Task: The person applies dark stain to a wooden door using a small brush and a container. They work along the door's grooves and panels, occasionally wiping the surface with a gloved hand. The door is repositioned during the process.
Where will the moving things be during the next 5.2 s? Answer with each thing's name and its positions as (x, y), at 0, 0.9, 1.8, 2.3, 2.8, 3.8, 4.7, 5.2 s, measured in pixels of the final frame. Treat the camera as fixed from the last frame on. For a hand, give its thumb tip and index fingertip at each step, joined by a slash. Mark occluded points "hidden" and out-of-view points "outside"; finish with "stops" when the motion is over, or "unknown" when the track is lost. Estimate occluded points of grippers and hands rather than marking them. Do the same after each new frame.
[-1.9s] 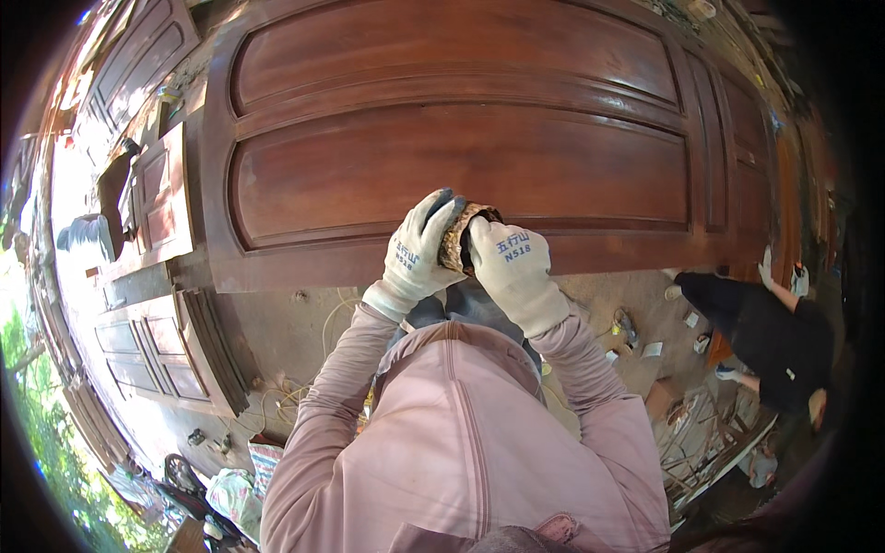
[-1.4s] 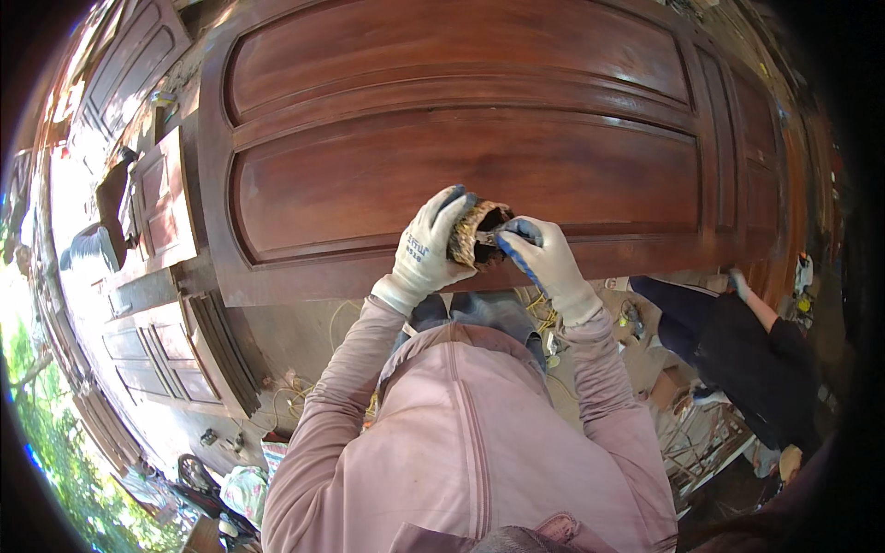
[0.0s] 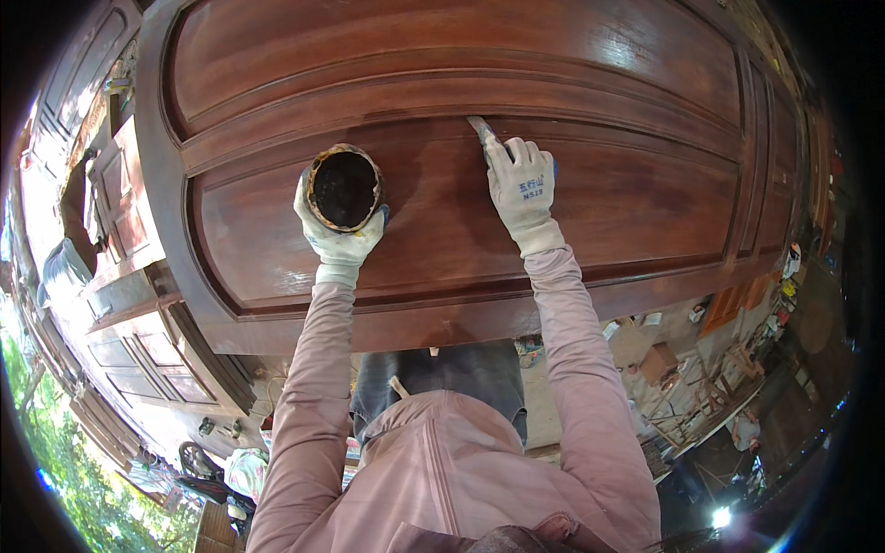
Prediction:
crusty round container of dark stain: (343, 188) (345, 190) (344, 192) (345, 190) (355, 187) (364, 182) stops
small flat metal applicator brush: (483, 131) (488, 133) (476, 136) (486, 135) (488, 141) (498, 142) (510, 182) (597, 318)
left hand: (379, 207)/(307, 173) (381, 210)/(309, 173) (379, 213)/(309, 175) (383, 207)/(314, 172) (391, 204)/(321, 166) (404, 192)/(336, 159) (419, 191)/(353, 144) (311, 202)/(260, 181)
right hand: (489, 165)/(487, 137) (496, 162)/(490, 129) (487, 165)/(480, 135) (497, 164)/(490, 132) (501, 172)/(493, 143) (514, 158)/(499, 130) (515, 205)/(514, 180) (595, 330)/(594, 313)

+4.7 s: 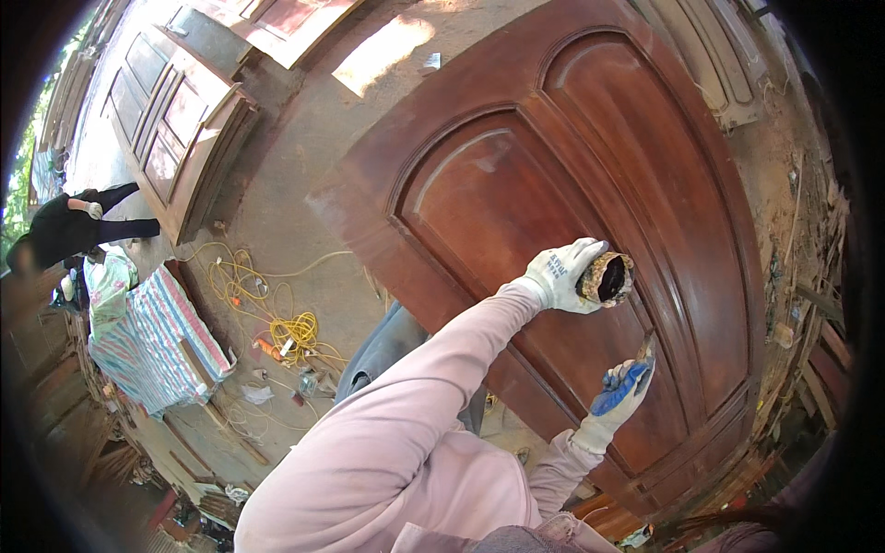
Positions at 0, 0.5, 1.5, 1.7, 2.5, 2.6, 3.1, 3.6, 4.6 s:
crusty round container of dark stain: (606, 278) (604, 278) (604, 278) (602, 277) (595, 396) (603, 404) (603, 389) (613, 415) (610, 437)
small flat metal applicator brush: (646, 350) (599, 444) (542, 432) (539, 440) (510, 496) (507, 505) (520, 513) (605, 491) (612, 480)
left hand: (599, 304)/(602, 244) (532, 226)/(522, 170) (509, 278)/(516, 219) (573, 289)/(577, 215) (586, 372)/(601, 351) (594, 384)/(605, 356) (592, 372)/(593, 340) (599, 395)/(602, 377) (590, 424)/(600, 404)
right hand: (642, 361)/(643, 349) (595, 449)/(596, 441) (542, 439)/(542, 431) (537, 446)/(538, 435) (514, 497)/(516, 489) (513, 507)/(514, 500) (520, 516)/(525, 509) (598, 495)/(607, 491) (602, 490)/(612, 482)

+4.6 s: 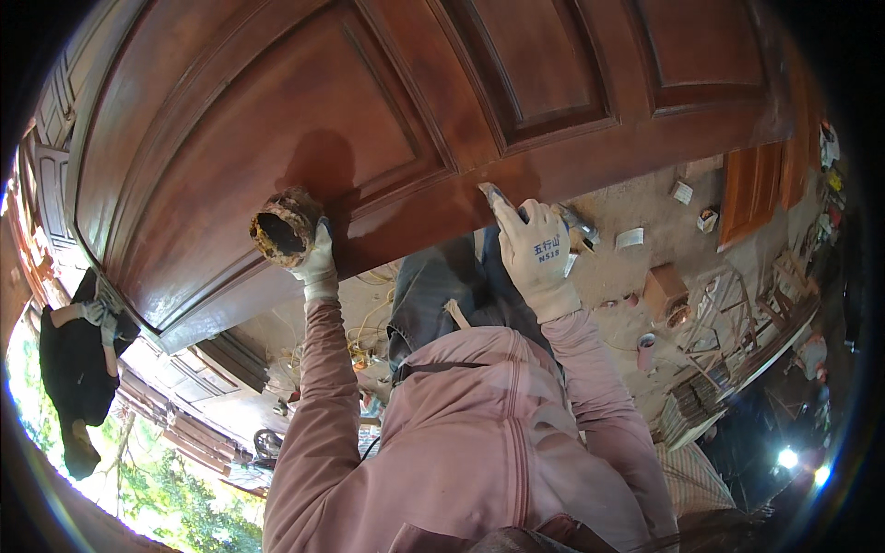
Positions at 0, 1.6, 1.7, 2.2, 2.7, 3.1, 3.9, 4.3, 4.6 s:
crusty round container of dark stain: (286, 229) (305, 229) (306, 223) (309, 228) (274, 157) (265, 121) (269, 129) stops
small flat metal applicator brush: (489, 195) (487, 197) (484, 213) (496, 205) (519, 129) outside outside outside outside
left hand: (323, 218)/(267, 218) (346, 224)/(280, 225) (346, 220)/(281, 221) (353, 224)/(286, 224) (323, 144)/(255, 160) (318, 107)/(246, 131) (325, 117)/(255, 144) stops
right hand: (502, 228)/(495, 199) (503, 236)/(490, 203) (501, 243)/(487, 210) (510, 234)/(496, 197) (527, 142)/(523, 116) (468, 4)/outside outside (423, 22)/(398, 1) outside

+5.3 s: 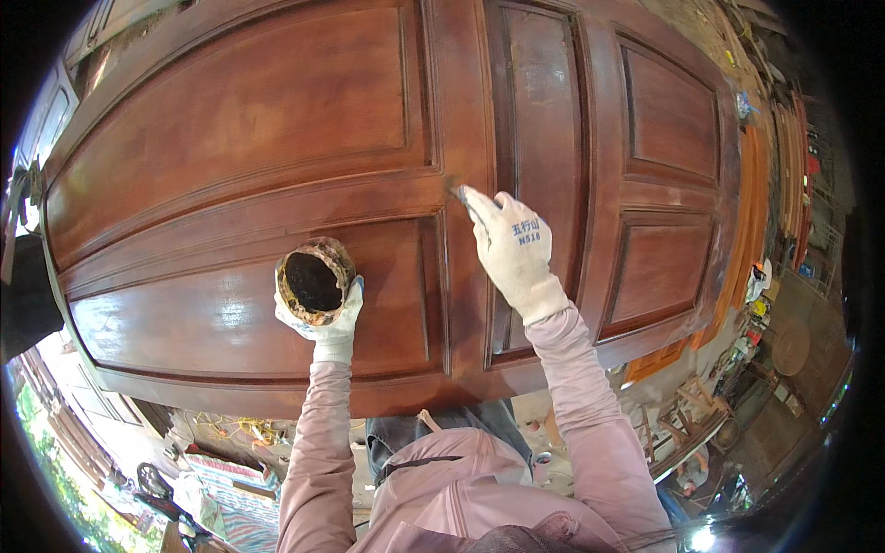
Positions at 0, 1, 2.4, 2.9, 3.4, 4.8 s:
crusty round container of dark stain: (315, 279) (315, 276) (291, 266) (269, 238) (564, 254) (686, 302)
small flat metal applicator brush: (460, 196) hidden (512, 153) (531, 316) (628, 379) hidden
left hand: (352, 278)/(283, 278) (353, 275)/(285, 267) (330, 261)/(280, 248) (302, 237)/(250, 231) (581, 260)/(561, 230) (678, 308)/(692, 278)
right hand: (474, 220)/(465, 191) (471, 227)/(460, 208) (514, 170)/(513, 156) (528, 319)/(529, 308) (626, 378)/(628, 375) (695, 311)/(696, 310)

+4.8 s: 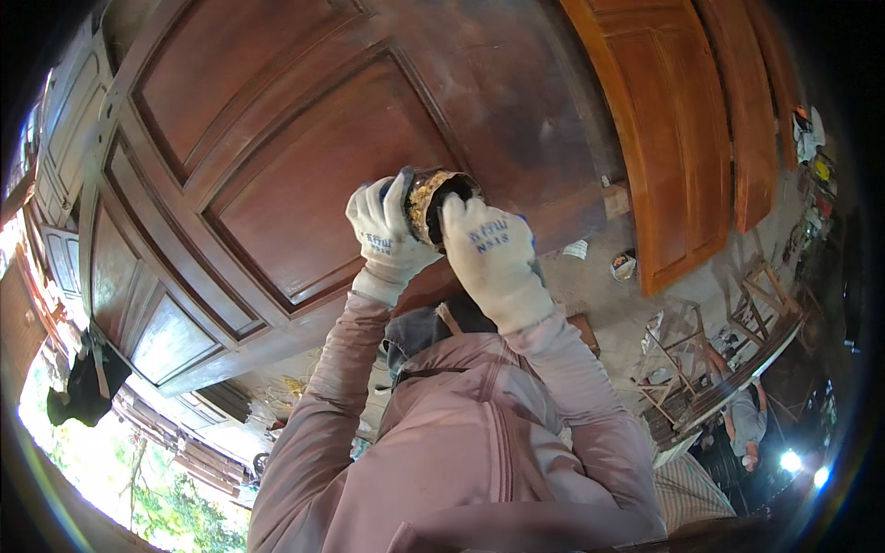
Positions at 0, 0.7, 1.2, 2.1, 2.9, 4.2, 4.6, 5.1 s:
crusty round container of dark stain: (440, 207) (440, 206) (344, 190) (310, 201) (313, 198) (323, 199) (327, 202) (334, 203)
small flat metal applicator brush: hidden (490, 211) (609, 202) (572, 195) (593, 194) (553, 221) (579, 147) (489, 196)
left hand: (446, 219)/(404, 171) (457, 216)/(396, 176) (382, 178)/(319, 182) (350, 178)/(292, 195) (355, 175)/(295, 195) (357, 175)/(302, 210) (363, 176)/(307, 206) (365, 181)/(312, 209)
right hand: (451, 223)/(454, 218) (507, 205)/(498, 206) (618, 214)/(609, 194) (590, 224)/(578, 202) (609, 214)/(594, 191) (572, 241)/(557, 219) (590, 169)/(583, 142) (506, 204)/(491, 189)

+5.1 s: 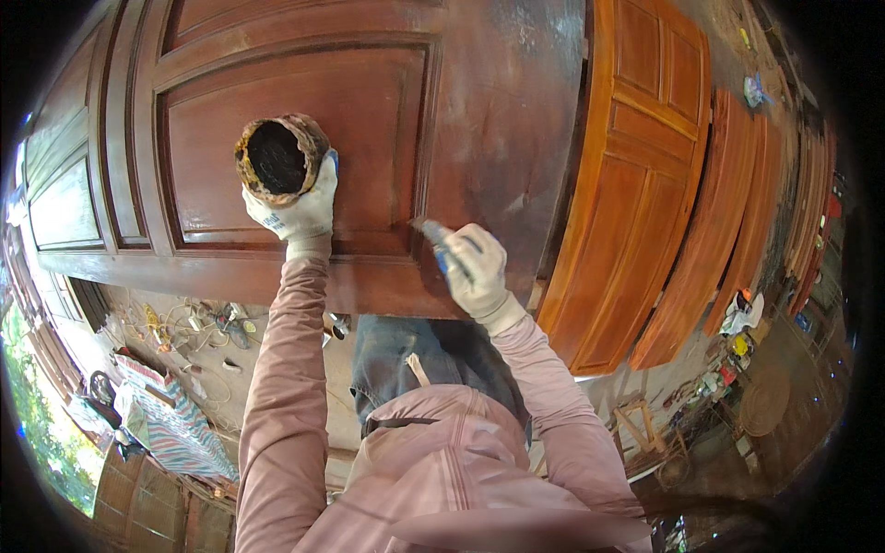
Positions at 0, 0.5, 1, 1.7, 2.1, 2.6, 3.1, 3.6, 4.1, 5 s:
crusty round container of dark stain: (281, 158) (291, 174) stops
small flat metal applicator brush: (433, 234) (444, 138) (556, 120) (540, 122) (534, 119) (529, 137) (522, 112) (515, 131) (510, 113) (498, 118)
left hand: (322, 154)/(257, 151) (332, 173)/(252, 178) (336, 181)/(264, 175) (332, 180)/(260, 170) (339, 181)/(257, 174) (335, 174)/(260, 168) (334, 175)/(256, 171) (340, 182)/(255, 174) (337, 176)/(263, 168) (340, 177)/(265, 168)
right hand: (444, 249)/(438, 228) (457, 158)/(449, 134) (563, 143)/(562, 115) (551, 156)/(551, 129) (540, 153)/(540, 118) (544, 167)/(537, 139) (534, 148)/(532, 118) (528, 159)/(523, 127) (520, 151)/(515, 113) (509, 144)/(505, 113)

